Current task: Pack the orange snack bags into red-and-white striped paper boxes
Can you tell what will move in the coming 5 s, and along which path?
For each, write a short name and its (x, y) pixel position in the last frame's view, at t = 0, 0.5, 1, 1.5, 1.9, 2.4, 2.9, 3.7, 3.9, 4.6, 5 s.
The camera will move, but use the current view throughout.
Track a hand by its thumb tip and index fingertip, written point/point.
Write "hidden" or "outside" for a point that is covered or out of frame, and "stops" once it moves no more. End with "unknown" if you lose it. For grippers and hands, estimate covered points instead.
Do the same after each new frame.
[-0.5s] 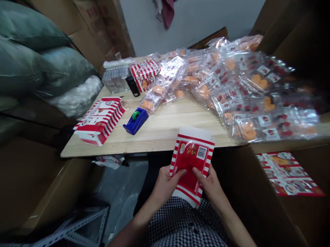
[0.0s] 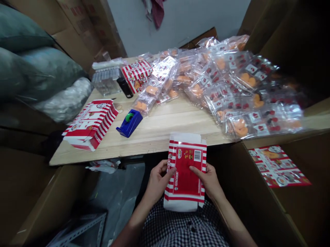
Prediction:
red-and-white striped paper box: (186, 172) (190, 170) (186, 175) (184, 180) (184, 175) (180, 197) (178, 215) (180, 189) (180, 193) (179, 194) (180, 191)
left hand: (177, 169)/(177, 162) (181, 172)/(183, 166) (176, 168)/(172, 152) (170, 159)/(171, 155) (168, 154)/(170, 152) (155, 152)/(159, 152) (161, 168)/(161, 172) (168, 152)/(168, 147) (166, 154)/(171, 151) (172, 153)/(176, 153) (172, 151)/(174, 154)
right hand: (191, 166)/(191, 162) (197, 169)/(196, 159) (188, 169)/(191, 163) (185, 171)/(187, 165) (184, 167)/(187, 158) (203, 161)/(196, 144) (193, 171)/(191, 169) (188, 152)/(186, 149) (191, 155)/(190, 153) (185, 155)/(180, 152) (183, 152)/(181, 153)

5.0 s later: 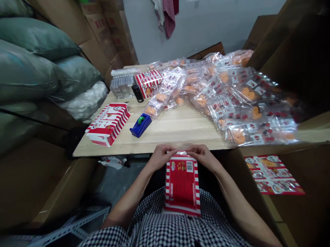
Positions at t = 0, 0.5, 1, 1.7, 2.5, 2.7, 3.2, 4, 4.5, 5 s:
red-and-white striped paper box: (183, 184) (184, 178) (182, 176) (177, 173) (186, 167) (187, 163) (182, 144) (185, 132) (182, 158) (184, 135)
left hand: (177, 151)/(179, 154) (177, 158)/(182, 148) (174, 157)/(176, 151) (168, 152)/(172, 148) (136, 126)/(135, 128) (132, 126)/(133, 128) (133, 131)/(135, 131) (182, 131)/(168, 120) (181, 134)/(181, 126) (155, 110)/(147, 103)
right hand: (186, 153)/(185, 154) (191, 155)/(186, 152) (188, 154)/(183, 152) (182, 152)/(178, 149) (194, 145)/(193, 141) (196, 142)/(194, 138) (195, 133)/(194, 129) (191, 143)/(184, 136) (193, 133)/(192, 130) (200, 125)/(201, 126)

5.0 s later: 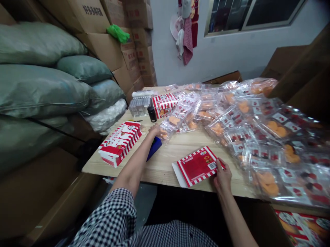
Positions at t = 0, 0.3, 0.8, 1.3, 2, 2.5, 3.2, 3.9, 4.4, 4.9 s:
red-and-white striped paper box: (197, 167) (198, 165) (196, 170) (194, 174) (195, 167) (193, 169) (195, 169) (194, 171) stops
clear bag of orange snacks: (177, 117) (173, 118) (158, 125) (155, 140) (149, 169) (145, 171) (153, 176) (155, 174) (160, 171) (164, 169)
left hand: (167, 133)/(160, 125) (158, 120)/(155, 121) (146, 119)/(148, 121) (178, 154)/(173, 132) (143, 173)/(141, 166) (143, 174)/(142, 171) (149, 177)/(149, 173) (152, 176)/(154, 171) (161, 172)/(160, 169) (166, 172)/(166, 168)
right hand: (217, 159)/(218, 159) (215, 159)/(219, 154) (201, 164)/(209, 151) unknown

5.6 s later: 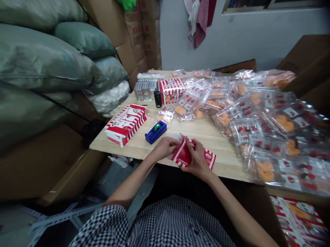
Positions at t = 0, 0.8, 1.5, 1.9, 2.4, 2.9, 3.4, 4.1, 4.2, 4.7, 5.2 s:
red-and-white striped paper box: (194, 156) (205, 150) (204, 150) (201, 152) (202, 154) (194, 197) (196, 196) (198, 196) (198, 196) (197, 194) (195, 196)
clear bag of orange snacks: (178, 142) (206, 145) (204, 148) (201, 147) (203, 149) hidden hidden hidden hidden hidden hidden
left hand: (181, 148)/(182, 150) (199, 150)/(199, 141) (196, 147)/(197, 141) (188, 143)/(193, 140) (191, 143)/(194, 148) (188, 173)/(189, 169) (189, 170)/(195, 168) (194, 171)/(199, 172) (195, 172)/(200, 172) (196, 170)/(200, 168) (194, 171)/(198, 171)

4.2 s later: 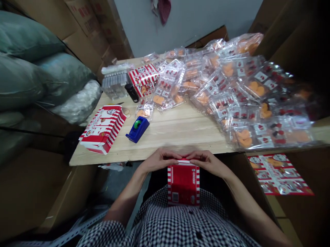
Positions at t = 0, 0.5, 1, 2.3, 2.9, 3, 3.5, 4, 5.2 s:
red-and-white striped paper box: (184, 183) (183, 181) (182, 183) (182, 185) (179, 182) (180, 183) (183, 183) (184, 182) (178, 140)
left hand: (178, 161)/(184, 159) (180, 158)/(184, 155) (178, 160)/(183, 158) (172, 164)/(178, 161) (168, 165)/(172, 162) (168, 164)/(172, 161) (156, 150)/(156, 142) (132, 134)/(130, 136) (157, 140)/(158, 140)
right hand: (190, 160)/(187, 161) (189, 157)/(186, 157) (189, 161)/(182, 157) (191, 166)/(183, 159) (188, 167)/(182, 158) (189, 166)/(184, 159) (186, 161)/(183, 158) (189, 161)/(185, 158) (186, 141)/(180, 136)

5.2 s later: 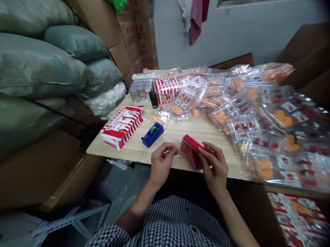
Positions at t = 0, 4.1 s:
red-and-white striped paper box: (122, 124) (143, 125)
left hand: (174, 148)/(175, 148) (128, 130)/(135, 131)
right hand: (203, 156)/(198, 149) (221, 181)/(219, 166)

